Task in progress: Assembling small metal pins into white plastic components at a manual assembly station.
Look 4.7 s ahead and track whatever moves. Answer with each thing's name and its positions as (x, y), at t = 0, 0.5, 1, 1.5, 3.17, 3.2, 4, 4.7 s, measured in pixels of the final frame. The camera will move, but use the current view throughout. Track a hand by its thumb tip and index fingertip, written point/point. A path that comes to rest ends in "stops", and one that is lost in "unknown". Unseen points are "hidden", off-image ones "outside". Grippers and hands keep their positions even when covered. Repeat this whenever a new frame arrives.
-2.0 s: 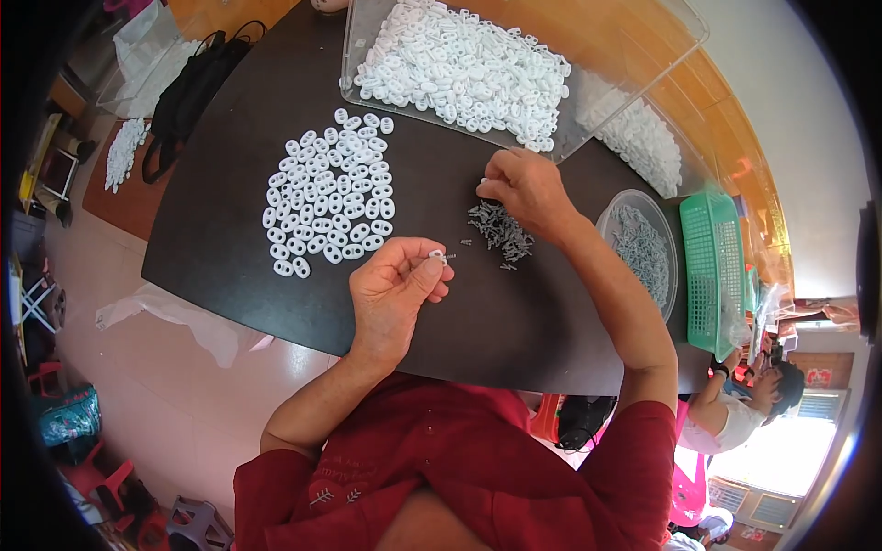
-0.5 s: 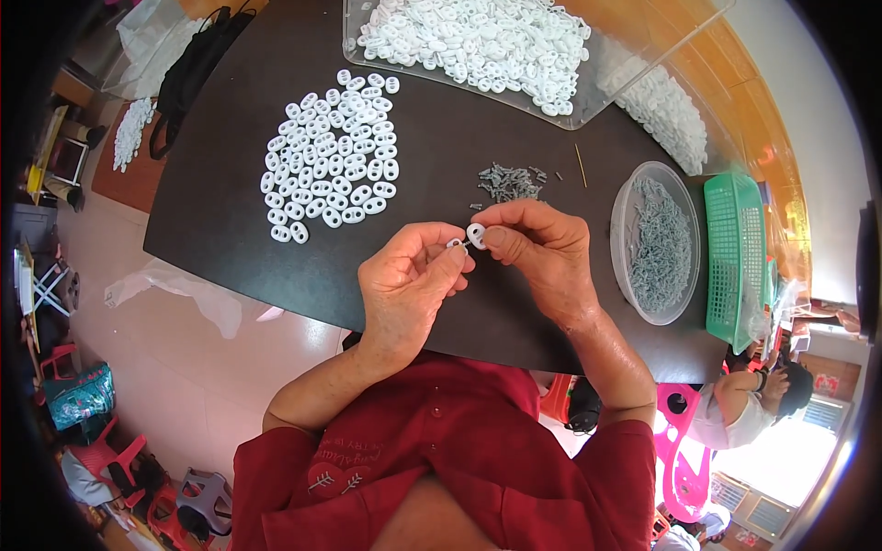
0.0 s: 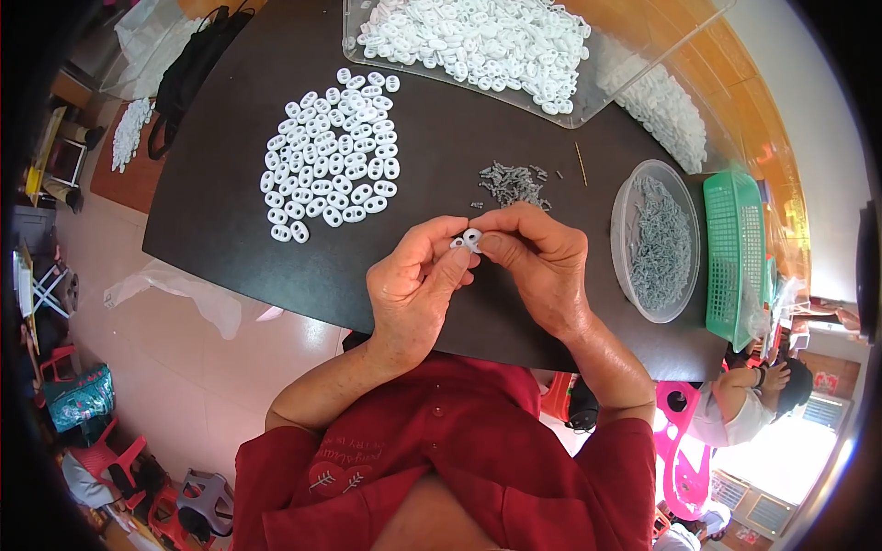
white oval two-hole plastic shell: (473, 238) (473, 244) (476, 244) (484, 252) (466, 272) (465, 273) (464, 275) (480, 266)
small white plastic insert: (458, 244) (463, 251) (473, 258) (483, 265) (465, 283) (465, 284) hidden hidden
left hand: (466, 252)/(466, 223) (469, 257)/(469, 225) (467, 252)/(469, 222) (472, 264)/(478, 232) (455, 280)/(459, 257) (455, 279)/(458, 258) (454, 280)/(458, 256) (466, 279)/(473, 246)
right hand: (485, 241)/(477, 227) (485, 246)/(481, 234) (473, 272)/(482, 235) (481, 276)/(491, 238) (455, 288)/(476, 255) (454, 287)/(475, 255) (457, 284)/(477, 258) (487, 272)/(495, 257)

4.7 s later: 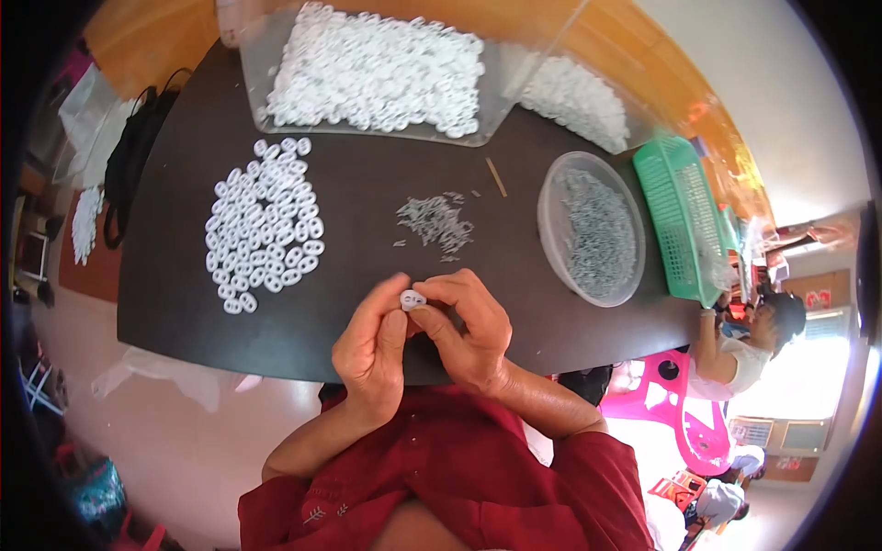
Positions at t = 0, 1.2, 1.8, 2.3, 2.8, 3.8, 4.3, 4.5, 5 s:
handful of white plastic pieces: hidden hidden hidden hidden (410, 127) (394, 150) stops
left hand: (402, 314)/(402, 283) (394, 146)/(397, 140) (436, 129)/(452, 124) (468, 123)/(483, 86) (437, 125)/(443, 116) (354, 190)/(363, 189) (371, 184)/(374, 184) (371, 185)/(375, 185) (423, 253)/(418, 249)
right hand: (422, 303)/(424, 288) (487, 193)/(490, 187) (484, 199)/(490, 190) (484, 198)/(494, 191) (487, 195)/(494, 188) (488, 189)/(492, 186) (494, 196)/(490, 184) (495, 204)/(488, 195) (471, 268)/(468, 244)

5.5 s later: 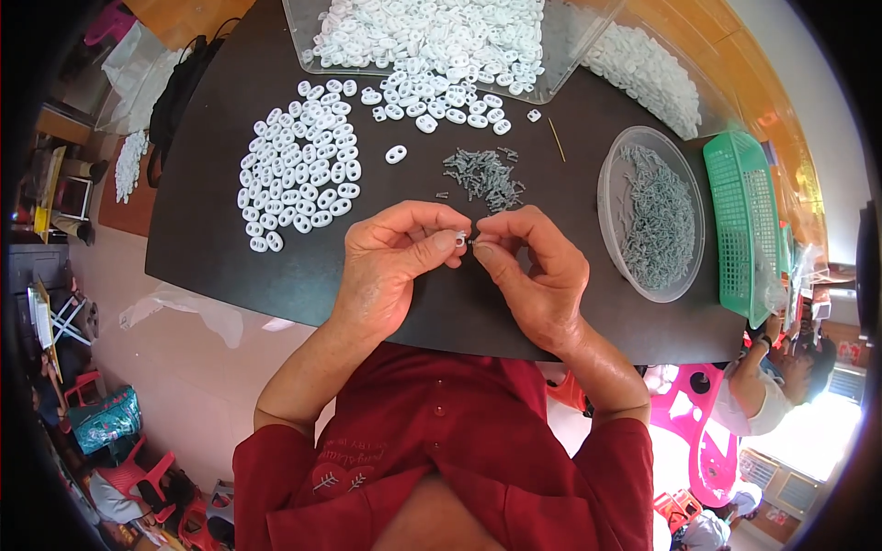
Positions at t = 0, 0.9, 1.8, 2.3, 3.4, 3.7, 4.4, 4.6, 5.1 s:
small white plastic insert: (460, 240) (450, 246) (446, 245) (442, 249) (406, 224) (408, 223) (429, 230) (436, 236) (435, 237)
small grey metal pin: (470, 241) (461, 250) (455, 244) hidden (418, 220) (421, 218) (435, 225) (439, 227) (448, 232)
white oval two-hole plastic shell: (395, 154) (395, 154) (395, 154) (395, 154) (424, 172) (436, 216) (446, 226) (453, 223) (458, 223)
left hand: (452, 236)/(457, 215) (451, 243)/(456, 244) (443, 245)/(450, 238) (438, 249)/(442, 240) (400, 227)/(406, 213) (403, 225)/(412, 213) (422, 231)/(433, 223) (428, 237)/(441, 228) (431, 241)/(438, 228)
right hand: (484, 251)/(486, 229) (475, 256)/(473, 233) (466, 248)/(464, 236) (457, 246)/(457, 241) (434, 179)/(433, 164) (449, 212)/(445, 198) (459, 224)/(445, 213) (466, 222)/(454, 202) (474, 221)/(467, 205)

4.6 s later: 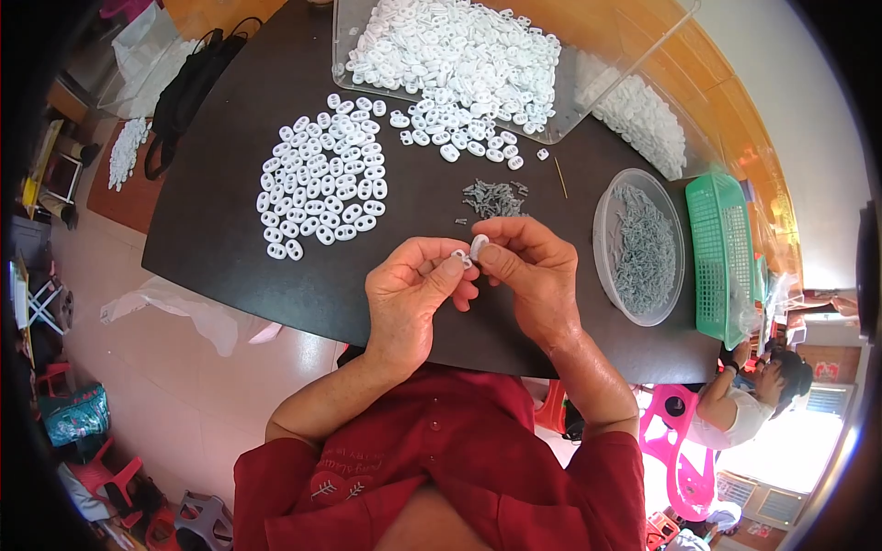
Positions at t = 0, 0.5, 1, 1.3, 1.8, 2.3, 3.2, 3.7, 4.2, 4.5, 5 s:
small white plastic insert: (460, 258) (458, 259) (462, 258) (460, 261) (466, 269) (473, 278) (468, 292) hidden hidden hidden hidden
white oval two-hole plastic shell: (478, 247) (482, 246) (471, 253) (469, 256) (472, 255) (475, 267) (469, 281) (463, 286) (463, 294) stops
left hand: (455, 257)/(464, 250) (455, 261)/(460, 250) (461, 263)/(466, 250) (461, 266)/(462, 239) (459, 264)/(463, 233) (460, 274)/(466, 247) (460, 286)/(463, 263) (455, 290)/(461, 272) (453, 290)/(457, 278) (450, 292)/(459, 283) (447, 296)/(459, 280)
right hand: (487, 247)/(477, 227) (494, 246)/(487, 231) (484, 256)/(478, 241) (484, 260)/(478, 244) (470, 280)/(479, 246) (475, 282)/(484, 254) (465, 296)/(480, 270) (456, 298)/(476, 276) (458, 298)/(474, 283) (460, 300)/(473, 283) (451, 306)/(477, 278)

